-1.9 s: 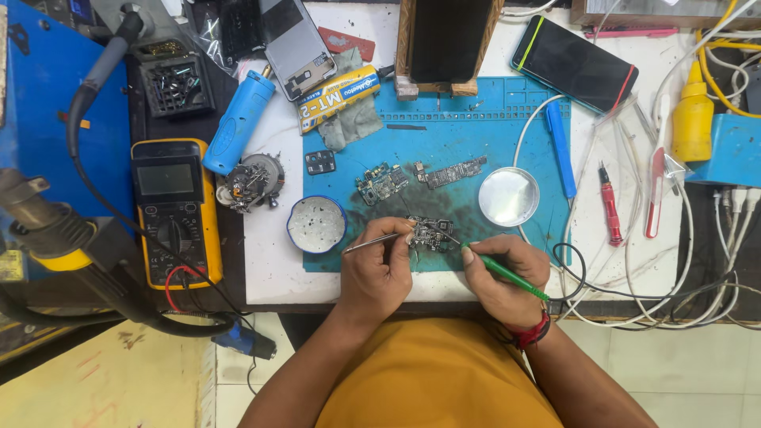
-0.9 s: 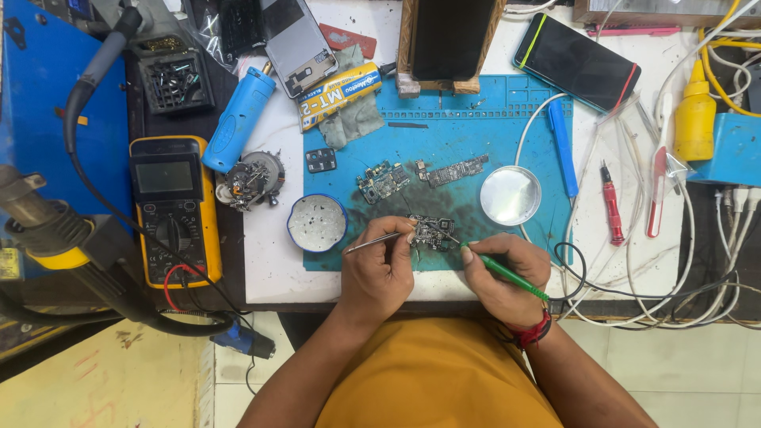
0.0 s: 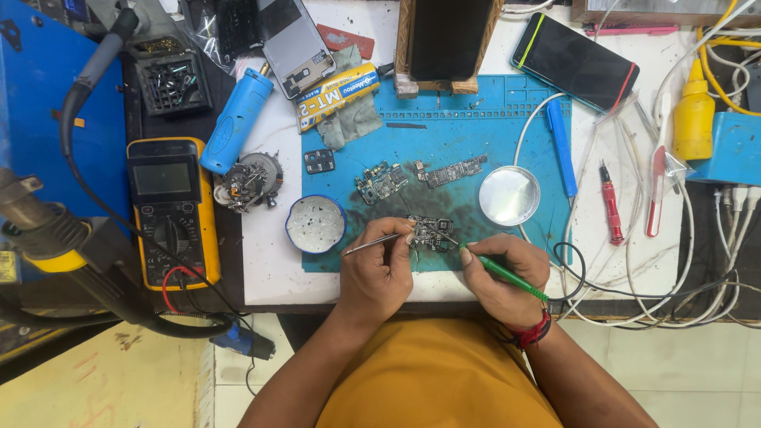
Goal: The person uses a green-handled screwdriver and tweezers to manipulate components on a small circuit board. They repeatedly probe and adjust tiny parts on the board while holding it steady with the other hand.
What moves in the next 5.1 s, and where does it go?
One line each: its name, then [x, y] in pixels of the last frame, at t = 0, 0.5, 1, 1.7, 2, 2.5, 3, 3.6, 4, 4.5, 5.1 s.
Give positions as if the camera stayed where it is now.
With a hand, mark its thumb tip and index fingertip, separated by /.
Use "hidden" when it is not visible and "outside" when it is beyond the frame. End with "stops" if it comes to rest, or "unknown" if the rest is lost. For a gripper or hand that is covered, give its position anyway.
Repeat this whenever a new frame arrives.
green-handled probe tool: [499, 270] [501, 269] [500, 269] [498, 268] [500, 269] [499, 268] [500, 270] [501, 269] [502, 269] [500, 268] [472, 250]
right hand: [466, 253]/[473, 249] [469, 250]/[476, 246] [468, 249]/[475, 246] [465, 251]/[473, 248] [469, 249]/[477, 246] [466, 251]/[474, 247] [467, 249]/[475, 246] [469, 250]/[476, 248] [469, 250]/[477, 247] [469, 251]/[476, 247] [438, 260]/[452, 222]

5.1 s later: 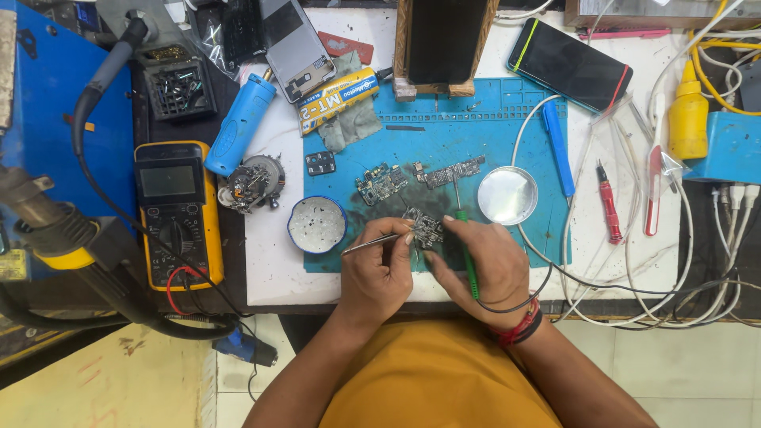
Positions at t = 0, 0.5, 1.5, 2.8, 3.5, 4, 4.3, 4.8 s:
green-handled probe tool: [467, 247] [496, 269] [497, 271] [497, 271] [464, 269] [493, 268] stops
right hand: [435, 257]/[448, 219] [477, 256]/[482, 245] [473, 256]/[481, 253] [472, 257]/[480, 253] [452, 262]/[443, 245] [480, 258]/[474, 240] [468, 263]/[475, 257] [470, 260]/[476, 256]

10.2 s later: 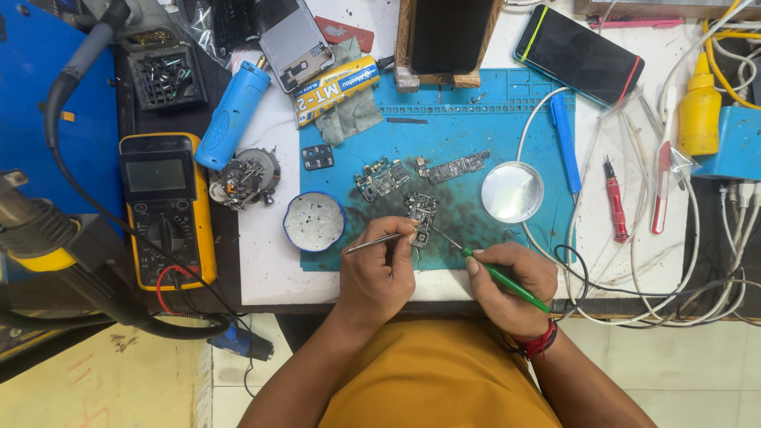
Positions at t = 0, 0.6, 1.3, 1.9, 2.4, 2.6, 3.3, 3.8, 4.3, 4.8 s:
green-handled probe tool: [497, 275] [497, 276] [497, 277] [498, 277] [498, 278] [498, 277] [499, 274] [516, 273] [448, 248] [452, 254]
metal tweezers: [382, 240] [382, 240] [381, 240] [381, 240] [381, 240] [381, 240] [381, 240] [378, 242] [348, 251] [346, 254]
small dark circuit board: [420, 218] [420, 218] [420, 218] [420, 218] [420, 218] [420, 218] [420, 218] [420, 218] [417, 239] [415, 244]
left hand: [407, 234]/[406, 227] [409, 233]/[407, 228] [408, 233]/[407, 227] [409, 234]/[406, 227] [409, 233]/[406, 227] [409, 234]/[406, 227] [409, 234]/[407, 229] [412, 239]/[409, 233] [383, 246]/[377, 236] [385, 248]/[377, 240]
right hand: [473, 261]/[480, 257] [472, 261]/[479, 257] [474, 264]/[479, 259] [475, 264]/[482, 260] [475, 265]/[482, 261] [475, 263]/[481, 260] [475, 259]/[482, 255] [494, 260]/[493, 241] [444, 265]/[430, 232] [438, 262]/[432, 234]

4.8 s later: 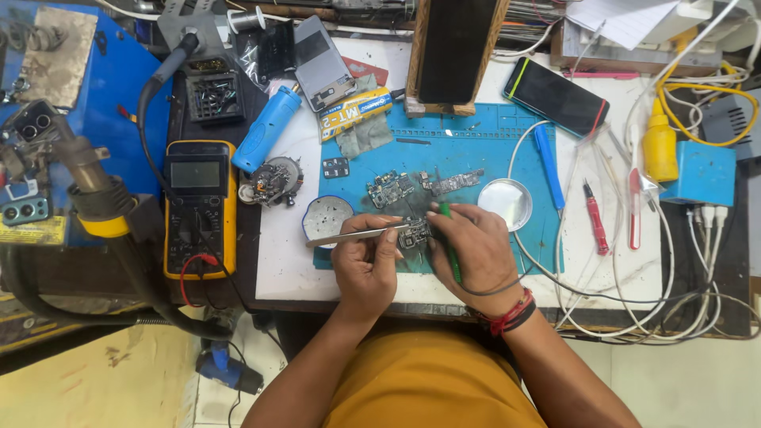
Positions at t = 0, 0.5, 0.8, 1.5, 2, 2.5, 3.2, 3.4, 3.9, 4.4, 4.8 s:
green-handled probe tool: [448, 233] [479, 246] [489, 262] [486, 262] [485, 262] [484, 261] [485, 262] [486, 263] [474, 268] [469, 268] [468, 268]
metal tweezers: [357, 234] [373, 239] [378, 239] stops
small dark circuit board: [416, 233] [422, 217] stops
left hand: [391, 231]/[384, 223] [402, 234]/[399, 228] stops
right hand: [436, 243]/[431, 213] [468, 246]/[472, 228] [467, 253]/[473, 247] [462, 254]/[467, 246] [462, 254]/[466, 248] [461, 254]/[467, 246] [461, 253]/[466, 247] [463, 256]/[468, 250] [454, 251]/[462, 250] stops

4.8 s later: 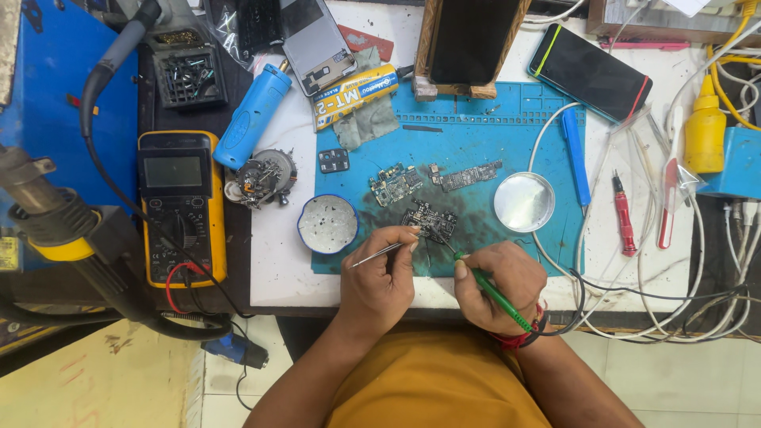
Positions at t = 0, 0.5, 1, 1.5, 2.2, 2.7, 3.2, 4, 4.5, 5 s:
green-handled probe tool: [484, 283] [484, 283] [483, 283] [485, 283] [486, 281] [486, 281] [487, 282] [489, 281] [498, 278] [465, 280]
right hand: [462, 261]/[472, 263] [462, 261]/[471, 263] [461, 261]/[471, 264] [461, 261]/[472, 262] [462, 258]/[473, 260] [463, 258]/[472, 261] [464, 258]/[474, 261] [466, 258]/[477, 261] [477, 255]/[480, 246] [451, 267]/[447, 254]

